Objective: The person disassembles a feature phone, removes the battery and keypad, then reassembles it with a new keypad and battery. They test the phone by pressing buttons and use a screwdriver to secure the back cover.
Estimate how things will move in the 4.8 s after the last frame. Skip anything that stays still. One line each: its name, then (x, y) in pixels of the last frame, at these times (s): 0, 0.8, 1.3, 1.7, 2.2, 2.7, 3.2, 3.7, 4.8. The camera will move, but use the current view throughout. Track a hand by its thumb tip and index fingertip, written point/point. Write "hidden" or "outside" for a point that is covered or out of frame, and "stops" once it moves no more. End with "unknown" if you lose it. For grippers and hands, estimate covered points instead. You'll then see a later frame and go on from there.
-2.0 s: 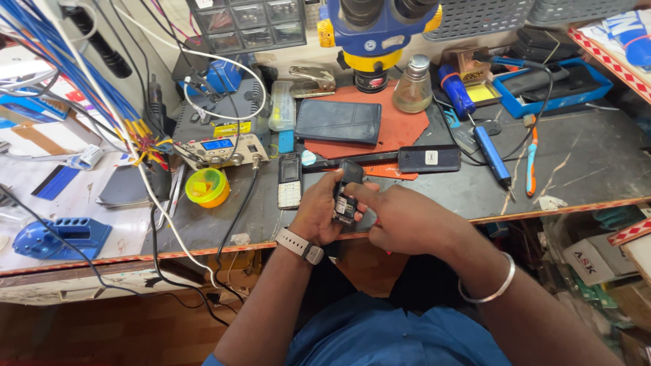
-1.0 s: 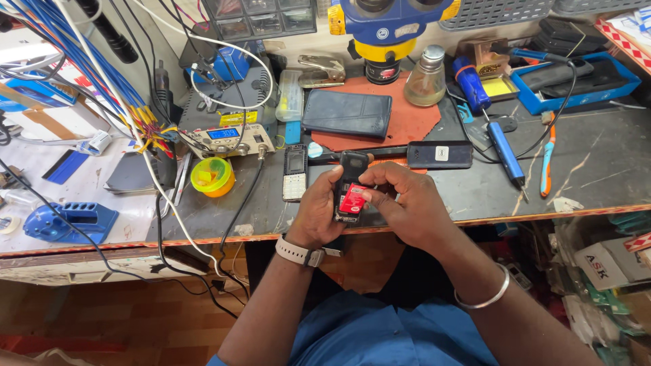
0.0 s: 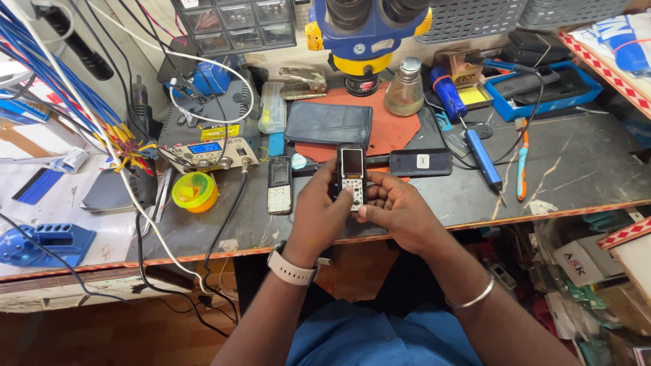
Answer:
black feature phone body: (352, 178) (349, 192) (346, 195) (347, 196) (346, 195) (346, 196) (352, 184) hidden (357, 180)
left hand: (348, 190)/(346, 160) (349, 200)/(340, 185) (339, 186)/(341, 189) (340, 187)/(339, 191) (340, 188)/(339, 191) (339, 188)/(339, 190) (351, 193)/(346, 178) (378, 211)/(379, 188) (357, 179)/(348, 172)
right hand: (361, 209)/(354, 180) (361, 201)/(351, 201) (361, 204)/(354, 206) (361, 205)/(354, 207) (360, 205)/(354, 208) (359, 205)/(352, 206) (365, 221)/(383, 201) (299, 270)/(320, 245) (405, 188)/(408, 171)

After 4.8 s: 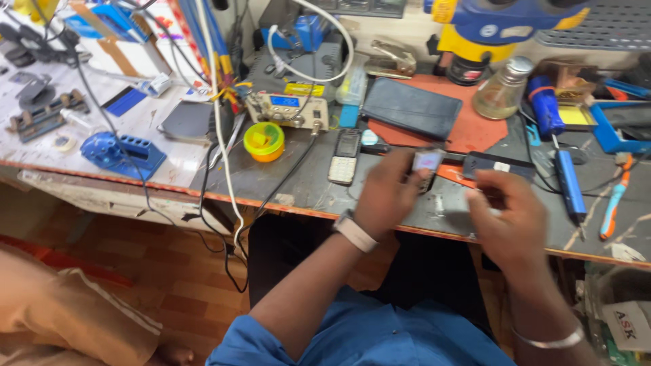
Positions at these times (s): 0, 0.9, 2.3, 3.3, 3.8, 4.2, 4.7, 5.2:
black feature phone body: (425, 171) (425, 170) (444, 182) (442, 179) (438, 177) (438, 177) stops
left hand: (426, 170)/(417, 161) (423, 187)/(425, 167) (432, 201)/(439, 165) (434, 193)/(442, 166) (428, 191)/(437, 160) (428, 192)/(437, 160) (429, 195)/(426, 173) (427, 193)/(432, 183)
right hand: (472, 192)/(480, 177) (427, 189)/(424, 178) (441, 197)/(433, 182) (439, 193)/(433, 173) (438, 190)/(428, 177) (429, 199)/(427, 174) (432, 196)/(429, 179) (430, 196)/(425, 182)

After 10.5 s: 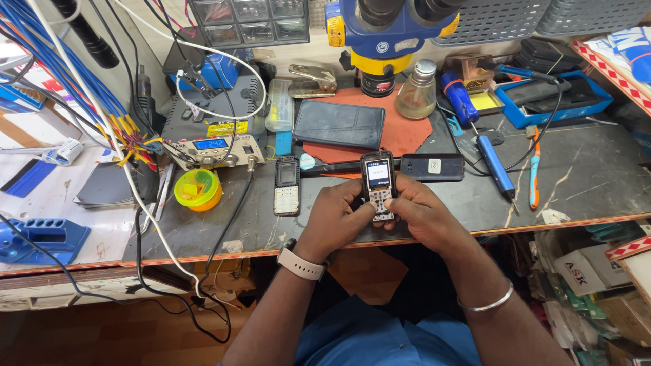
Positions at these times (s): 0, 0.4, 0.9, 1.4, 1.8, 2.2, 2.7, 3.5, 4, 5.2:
black feature phone body: (379, 187) (377, 183) (362, 184) (323, 182) (327, 187) (341, 187) (297, 184) (298, 214) (366, 202) (367, 197)
red phone battery: hidden hidden hidden (325, 193) (328, 198) (339, 200) (300, 197) hidden hidden hidden
phone front cover with keypad: (287, 185) (287, 185) (287, 185) (287, 185) (287, 185) (287, 185) (318, 184) (367, 183) (426, 170) (368, 198)
left hand: (373, 203)/(374, 197) (383, 201)/(364, 168) (375, 200)/(357, 172) (311, 176)/(320, 164) (316, 181)/(327, 167) (334, 184)/(342, 172) (287, 187)/(287, 169) (317, 215)/(283, 188) (342, 169)/(363, 177) (338, 179)/(356, 173)
right hand: (384, 203)/(368, 192) (379, 198)/(369, 192) (372, 225)/(359, 192) (380, 205)/(369, 188) (365, 184)/(369, 171) (357, 169)/(355, 168) (359, 178)/(369, 167) (373, 183)/(363, 177) (453, 163)/(418, 164) (362, 221)/(375, 188)

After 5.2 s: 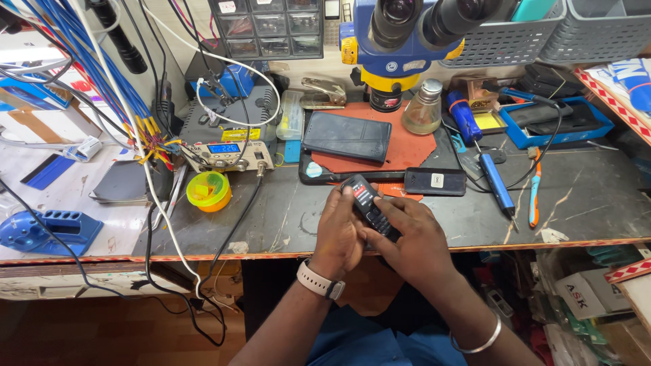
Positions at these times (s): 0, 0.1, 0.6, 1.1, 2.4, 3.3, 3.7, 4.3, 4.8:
black feature phone body: (370, 207) (374, 208) (380, 211) (383, 221) (388, 198) (389, 197) (389, 197) (384, 219) (329, 199)
phone front cover with keypad: (371, 207) (374, 208) (380, 211) (384, 221) (389, 198) (391, 197) (389, 196) (385, 219) hidden
left hand: (343, 188)/(360, 183) (352, 190)/(366, 186) (362, 193)/(375, 184) (375, 199)/(385, 197) (394, 224)/(363, 169) (378, 214)/(384, 207) (377, 211)/(383, 205) (373, 207)/(382, 217) (315, 177)/(341, 180)
right hand: (365, 230)/(379, 199) (376, 219)/(387, 198) (394, 219)/(385, 212) (399, 198)/(388, 201) (404, 211)/(393, 194) (399, 221)/(386, 203) (403, 212)/(389, 202) (397, 215)/(389, 228) (464, 194)/(478, 182)

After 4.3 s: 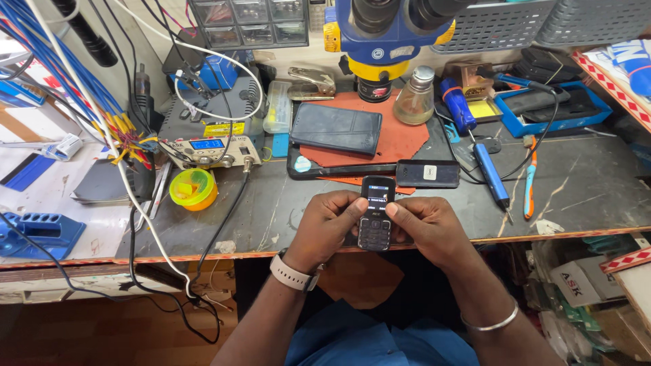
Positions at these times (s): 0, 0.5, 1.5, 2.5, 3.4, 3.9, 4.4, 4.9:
black feature phone body: (376, 213) (318, 194) (334, 191) (342, 192) (356, 203) stops
red phone battery: hidden (324, 204) (336, 197) (343, 208) (355, 214) stops
blue electric screwdriver: (490, 174) (490, 174) (433, 193) (431, 194) (426, 201) (432, 203) (432, 203) (425, 207)
left hand: (364, 201)/(373, 211) (304, 172)/(331, 174) (341, 195)/(317, 159) (359, 208)/(364, 194) (360, 201)/(368, 178) (360, 194)/(374, 192) stops
right hand: (390, 209)/(381, 222) (458, 185)/(473, 173) (429, 197)/(429, 182) (423, 199)/(428, 189) (422, 209)/(427, 189) (422, 210)/(425, 189) (420, 208)/(423, 188) (416, 214)/(419, 195)

